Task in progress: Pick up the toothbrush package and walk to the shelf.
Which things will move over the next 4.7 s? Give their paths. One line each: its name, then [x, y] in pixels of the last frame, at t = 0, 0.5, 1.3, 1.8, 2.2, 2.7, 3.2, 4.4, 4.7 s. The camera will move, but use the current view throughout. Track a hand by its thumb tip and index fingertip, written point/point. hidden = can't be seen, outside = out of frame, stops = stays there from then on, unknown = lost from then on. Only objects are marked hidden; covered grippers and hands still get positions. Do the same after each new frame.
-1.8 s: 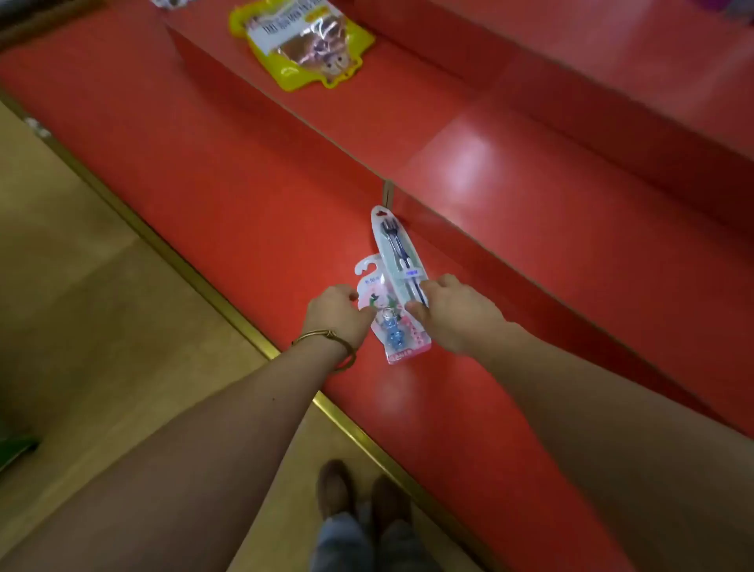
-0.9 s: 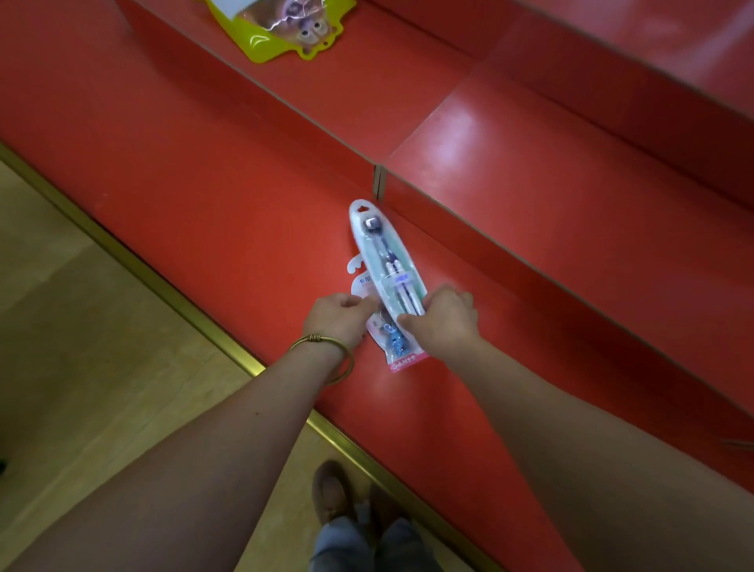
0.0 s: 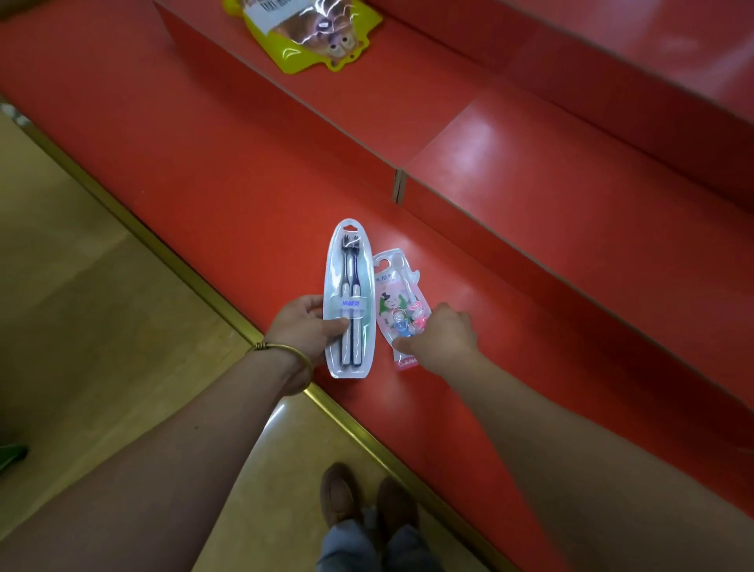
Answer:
white twin toothbrush pack: [350, 300] [323, 311] [80, 428] outside outside hidden hidden hidden hidden
pink children's toothbrush pack: [401, 307] [414, 302] [224, 352] outside outside hidden hidden hidden hidden
left hand: [345, 326]/[343, 308] [324, 345]/[317, 320] [136, 497]/[99, 449] outside outside unknown
right hand: [392, 341]/[428, 320] [420, 329]/[419, 311] [269, 401]/[251, 366] outside outside outside outside unknown

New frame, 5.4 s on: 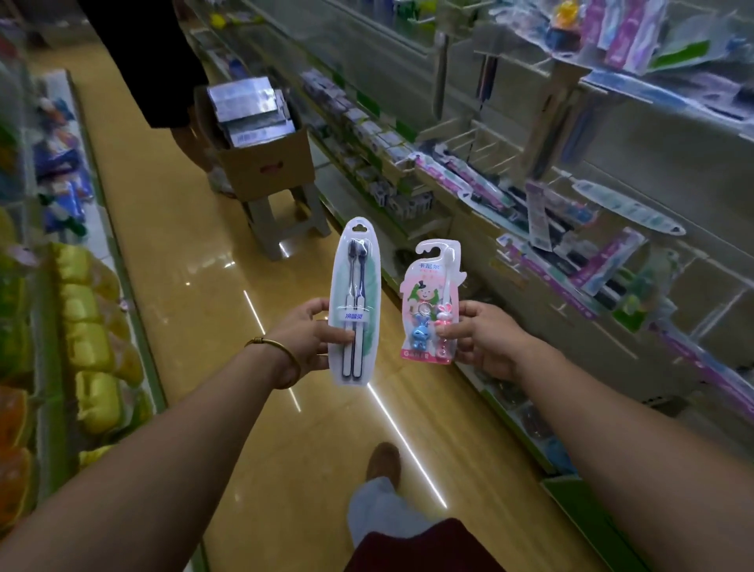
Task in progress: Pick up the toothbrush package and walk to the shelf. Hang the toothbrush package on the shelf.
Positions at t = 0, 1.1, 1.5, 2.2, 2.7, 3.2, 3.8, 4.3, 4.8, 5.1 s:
white twin toothbrush pack: [355, 302] [441, 225] [429, 176] outside outside outside outside outside outside outside
pink children's toothbrush pack: [431, 302] [493, 244] [472, 203] outside outside outside outside outside outside outside
left hand: [352, 341]/[350, 315] [416, 249]/[436, 236] [395, 200]/[425, 190] [434, 41]/[460, 9] outside outside outside outside outside outside
right hand: [434, 333]/[435, 314] [477, 275]/[487, 267] [454, 240]/[470, 230] [507, 63]/[532, 36] outside outside outside outside outside outside

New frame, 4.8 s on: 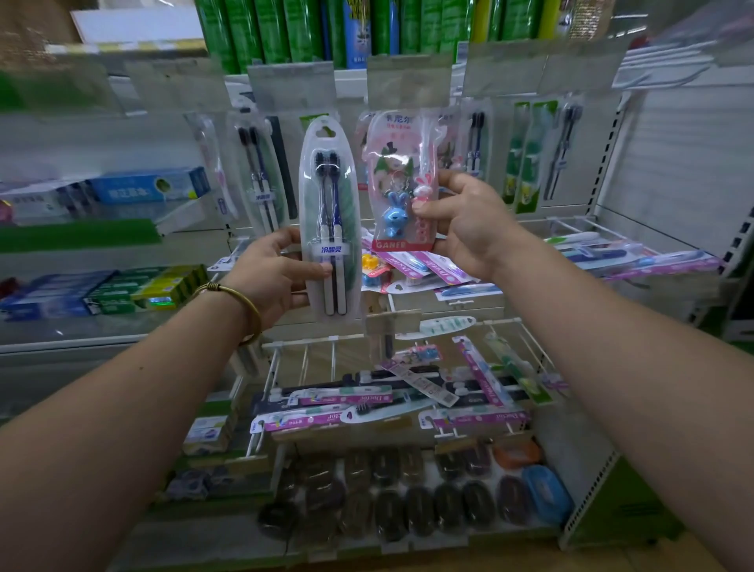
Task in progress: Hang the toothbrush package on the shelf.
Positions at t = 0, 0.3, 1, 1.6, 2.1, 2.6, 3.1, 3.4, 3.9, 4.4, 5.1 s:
white twin toothbrush pack: [330, 221] [331, 219] [335, 199] [331, 210] [368, 229] [453, 237] [577, 216] [651, 202] [681, 185] [675, 164] [631, 161]
pink children's toothbrush pack: [403, 176] [405, 174] [381, 158] [379, 150] stops
left hand: [330, 273]/[327, 244] [330, 269]/[328, 240] [338, 244]/[335, 221] [332, 250]/[326, 225] [370, 278]/[365, 250] [460, 289]/[454, 257] [591, 265]/[589, 235] [672, 249]/[669, 223] [717, 232]/[697, 208] [706, 208]/[702, 186] [663, 193]/[621, 170]
right hand: [413, 208]/[410, 183] [414, 207]/[410, 182] [394, 175]/[392, 169] [374, 167]/[393, 180] [408, 203]/[395, 227] [473, 285]/[471, 255] [607, 262]/[601, 242] [691, 242]/[685, 224] [727, 224]/[717, 208] [721, 199]/[705, 182] [659, 186]/[657, 172]

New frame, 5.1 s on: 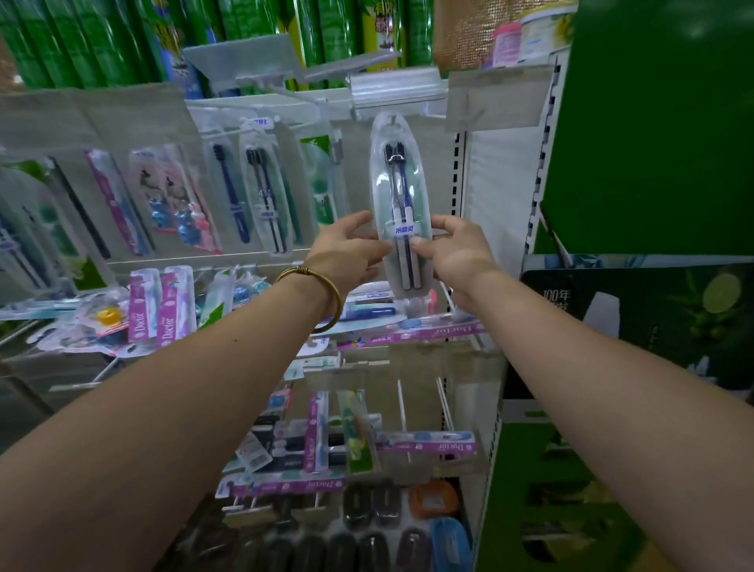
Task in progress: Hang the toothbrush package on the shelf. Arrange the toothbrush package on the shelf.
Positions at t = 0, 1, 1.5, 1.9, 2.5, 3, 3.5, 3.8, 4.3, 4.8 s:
white twin toothbrush pack: [401, 204] [387, 183] stops
white twin toothbrush pack: [266, 195] [266, 195] [266, 195] [266, 195] [266, 195] [266, 195] [266, 196] [268, 198] [254, 211] [211, 240]
left hand: [393, 248]/[371, 217] [371, 222]/[362, 210] [348, 252]/[341, 241] [307, 255]/[301, 246] [296, 225]/[290, 216] [173, 210]/[176, 210] [115, 232]/[118, 235] [118, 254]/[125, 256] [166, 254]/[168, 252] [190, 272]/[204, 265]
right hand: [408, 237]/[412, 220] [407, 211]/[420, 205] [388, 233]/[382, 244] [364, 236]/[359, 245] [324, 213]/[328, 217] [243, 216]/[248, 223] [259, 199]/[300, 188] [254, 207]/[277, 204] [250, 223]/[250, 221] [204, 248]/[200, 253]

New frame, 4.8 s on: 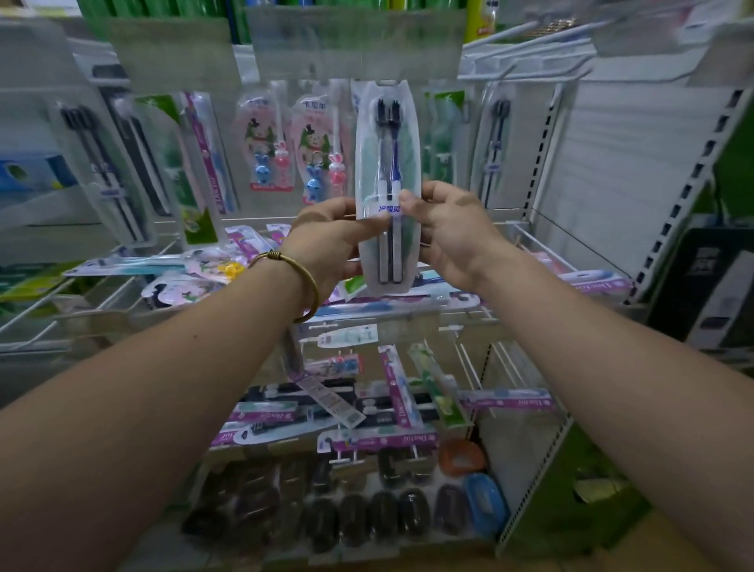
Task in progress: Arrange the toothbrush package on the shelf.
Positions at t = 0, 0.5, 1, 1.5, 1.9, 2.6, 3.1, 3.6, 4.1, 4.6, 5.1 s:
white twin toothbrush pack: [388, 189] [360, 191] [309, 230] [189, 208] [207, 202] [188, 195] [140, 194] [139, 189] [151, 184] [183, 170] [185, 179]
pink children's toothbrush pack: [320, 147] [320, 147] [320, 147] [314, 151] [312, 166] [292, 177] [250, 182] [241, 176] [245, 163] [265, 151] [272, 145]
left hand: [384, 219]/[382, 214] [342, 218]/[344, 211] [292, 273]/[293, 263] [179, 252]/[177, 237] [204, 245]/[201, 232] [178, 245]/[180, 228] [132, 244]/[125, 222] [129, 241]/[121, 222] [143, 229]/[135, 208] [173, 212]/[167, 195] [173, 225]/[171, 208]
right hand: [399, 195]/[391, 200] [413, 151]/[372, 186] [361, 171]/[371, 177] [314, 180]/[322, 172] [317, 202]/[316, 192] [297, 209]/[293, 203] [258, 221]/[258, 205] [244, 206]/[246, 188] [249, 187]/[255, 178] [265, 168]/[263, 164] [270, 155]/[277, 162]

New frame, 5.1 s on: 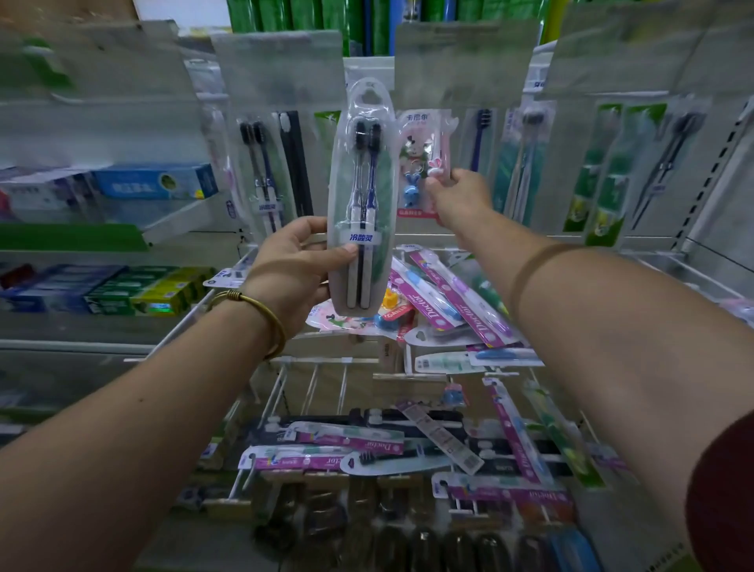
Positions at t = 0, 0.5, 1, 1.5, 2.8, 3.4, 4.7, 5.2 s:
white twin toothbrush pack: [362, 200] [421, 229] [570, 242] [742, 250] outside outside outside outside
left hand: [353, 251]/[348, 231] [412, 272]/[406, 253] [552, 290]/[534, 265] [702, 312]/[686, 276] outside [746, 225]/[703, 191] [751, 243]/[714, 222] [677, 234]/[644, 215]
right hand: [428, 174]/[429, 180] [473, 198]/[464, 220] [558, 294]/[561, 273] [706, 303]/[709, 278] outside [728, 209]/[720, 191] [748, 222]/[752, 237] [674, 218]/[678, 237]

